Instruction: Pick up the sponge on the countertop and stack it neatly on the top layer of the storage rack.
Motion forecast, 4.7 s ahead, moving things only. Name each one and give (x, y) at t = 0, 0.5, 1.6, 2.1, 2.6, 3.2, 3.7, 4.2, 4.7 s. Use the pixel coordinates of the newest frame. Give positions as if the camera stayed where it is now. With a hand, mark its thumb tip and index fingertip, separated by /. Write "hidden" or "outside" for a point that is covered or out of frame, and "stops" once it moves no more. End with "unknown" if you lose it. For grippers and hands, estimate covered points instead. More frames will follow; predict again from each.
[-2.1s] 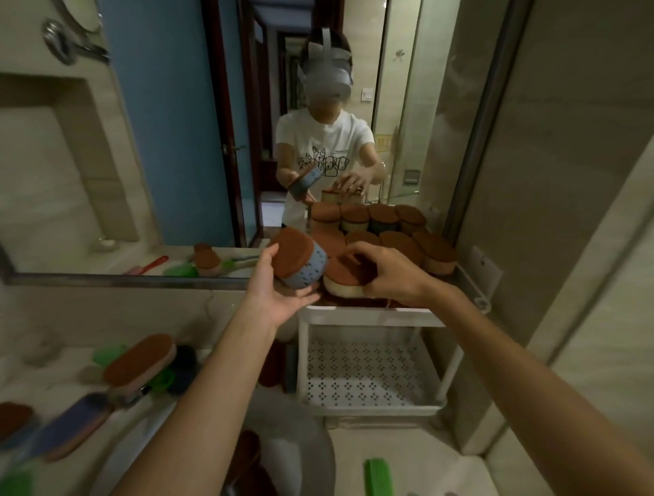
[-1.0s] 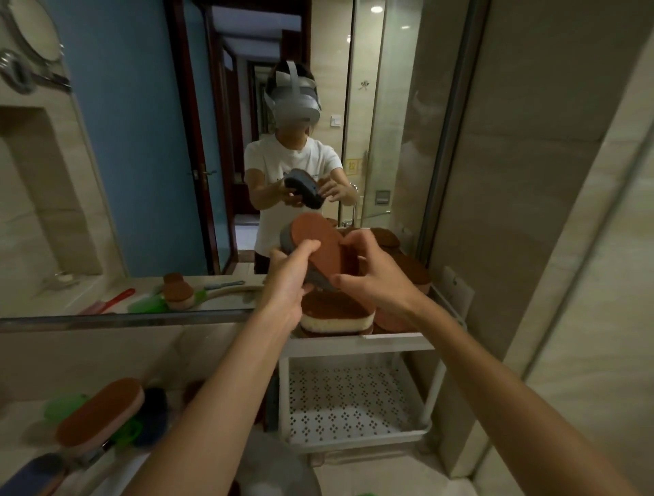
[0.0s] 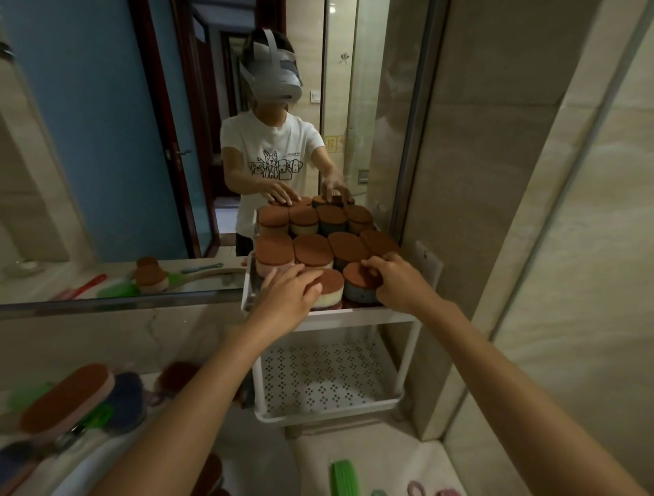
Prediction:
blue sponge with brown top: (365, 282) (384, 280) hidden hidden hidden hidden (388, 281) stops
pink sponge with brown top: hidden hidden outside outside outside outside outside (180, 224) (275, 232)
pink sponge with brown top: (67, 401) (67, 401) (67, 401) (67, 401) (67, 401) (65, 388) (72, 327) (236, 232) (323, 229)
left hand: (319, 279)/(322, 262) (318, 280)/(322, 264) outside outside outside outside outside (190, 216)/(173, 214) (275, 225)/(267, 226)
right hand: (380, 285)/(361, 255) (366, 297)/(344, 261) outside outside outside/(49, 418) (28, 401)/(82, 366) (52, 338)/(95, 313) (227, 231)/(255, 211) (316, 228)/(332, 215)

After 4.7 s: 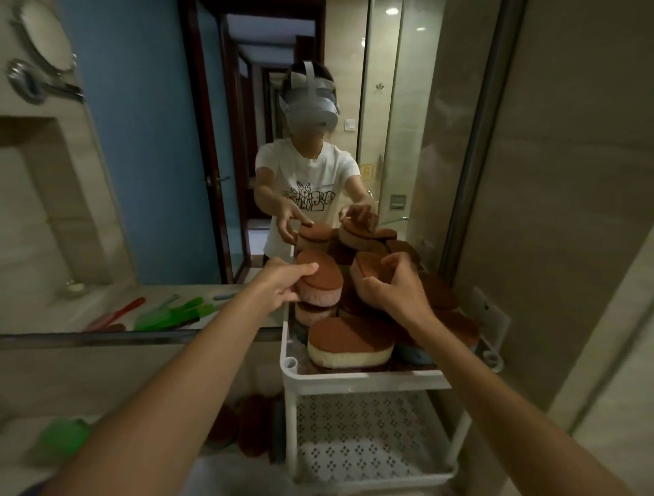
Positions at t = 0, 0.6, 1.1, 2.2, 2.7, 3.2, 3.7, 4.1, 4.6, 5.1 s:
pink sponge with brown top: (372, 276) (367, 277) (356, 275) (358, 286) stops
blue sponge with brown top: outside outside outside outside outside outside outside outside outside (127, 280)
pink sponge with purple and brown faces: outside outside outside outside outside outside outside outside outside (199, 294)
left hand: (318, 267)/(309, 266) (313, 264)/(304, 270) (311, 268)/(304, 274) (190, 293)/(196, 300) outside outside outside outside outside (117, 266)/(160, 272)
right hand: (363, 274)/(381, 259) (360, 277)/(376, 258) (341, 273)/(345, 248) (235, 309)/(227, 298) outside outside/(16, 495) outside outside (14, 402)/(11, 361) (231, 270)/(199, 271)

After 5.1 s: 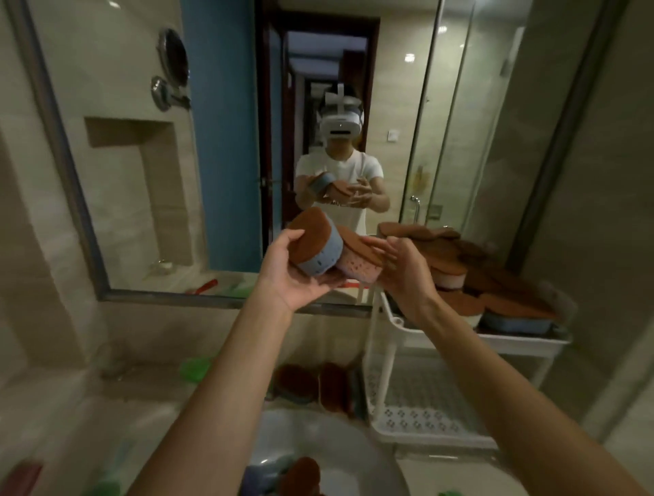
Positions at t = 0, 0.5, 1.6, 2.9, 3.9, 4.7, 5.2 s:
blue sponge with brown top: (314, 241) (406, 225) (428, 239) (512, 264) (516, 270) stops
pink sponge with purple and brown faces: (358, 256) (484, 241) (475, 267) stops
left hand: (312, 230)/(331, 239) (415, 212)/(415, 234) (432, 227)/(432, 241) (491, 276)/(485, 256) (464, 246)/(461, 235) (278, 460)/(282, 472) outside
right hand: (383, 240)/(358, 239) (500, 236)/(493, 229) (466, 257)/(464, 260) (512, 270)/(512, 254) (494, 261)/(483, 256) (322, 465)/(329, 457) outside

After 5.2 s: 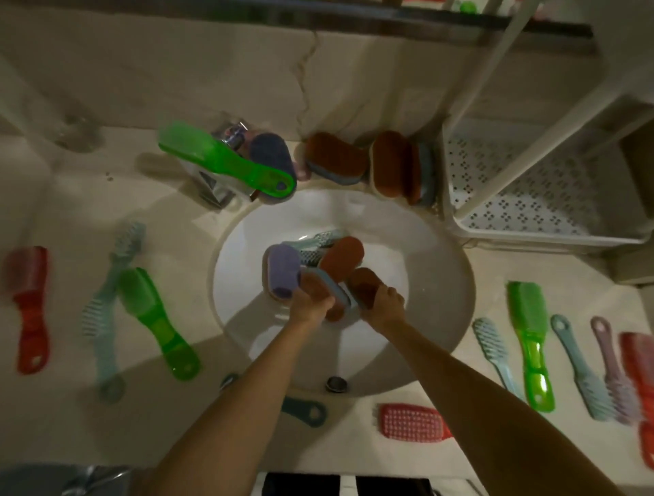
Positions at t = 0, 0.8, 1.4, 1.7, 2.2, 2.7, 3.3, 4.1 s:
blue sponge with brown top: (325, 291) (330, 275) outside hidden outside hidden hidden outside
blue sponge with brown top: (365, 287) (396, 261) outside hidden outside outside outside outside
left hand: (334, 299)/(314, 295) (352, 289)/(313, 284) (576, 42)/outside outside outside outside unknown
right hand: (361, 309)/(382, 285) (393, 281)/(413, 264) outside unknown

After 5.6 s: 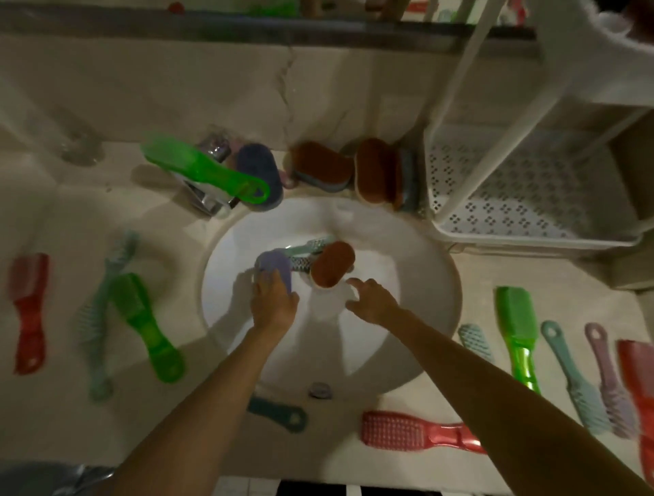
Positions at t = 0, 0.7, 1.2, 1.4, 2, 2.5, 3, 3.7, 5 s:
pink sponge with purple and brown faces: (273, 270) (288, 276) (312, 282) (323, 245) outside outside outside outside outside
yellow sponge with purple and brown faces: (332, 264) (327, 259) (333, 266) (357, 231) hidden hidden outside outside outside
left hand: (292, 291)/(271, 265) (283, 279)/(283, 281) (308, 265)/(309, 269) (319, 227)/(309, 235) unknown
right hand: (344, 299)/(349, 280) (322, 268)/(331, 277) (323, 276)/(332, 264) (347, 249)/(352, 232) unknown

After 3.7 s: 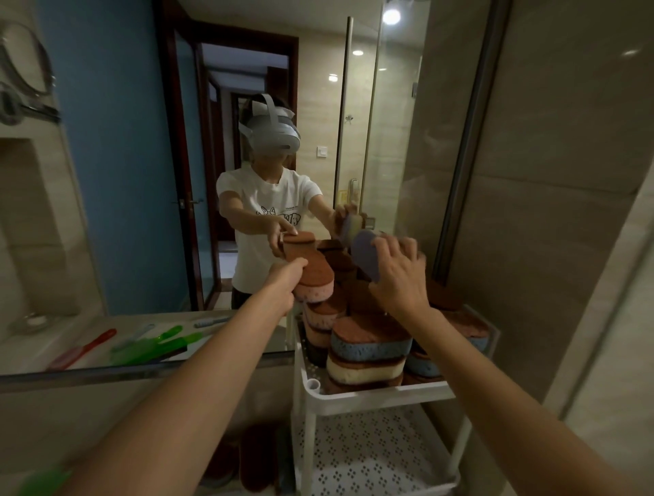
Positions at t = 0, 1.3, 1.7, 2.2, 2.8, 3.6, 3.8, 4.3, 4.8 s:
pink sponge with purple and brown faces: (311, 274) (325, 282) (325, 285) (325, 285) (328, 284) stops
yellow sponge with purple and brown faces: (368, 255) (365, 278) (363, 277) (363, 279) (371, 288) stops
yellow sponge with brown top: (257, 457) (257, 457) (257, 457) (257, 457) (257, 457) (257, 457) (257, 457) (253, 458) (228, 444)
blue sponge with brown top: (283, 456) (283, 456) (283, 456) (283, 456) (283, 456) (283, 456) (283, 456) (280, 442) (254, 421)
left hand: (306, 259)/(303, 263) (317, 266)/(312, 271) (313, 269)/(314, 280) (316, 271)/(317, 281) (259, 272)/(267, 279) outside/(212, 495) (237, 477)/(231, 479) (254, 477)/(251, 474) (230, 466)/(226, 465)
right hand: (373, 274)/(374, 236) (363, 276)/(371, 265) (350, 275)/(359, 263) (356, 282)/(358, 271) (304, 278)/(299, 265) (253, 483)/(271, 440) (268, 470)/(285, 435) (264, 481)/(279, 445) (261, 435)/(266, 410)

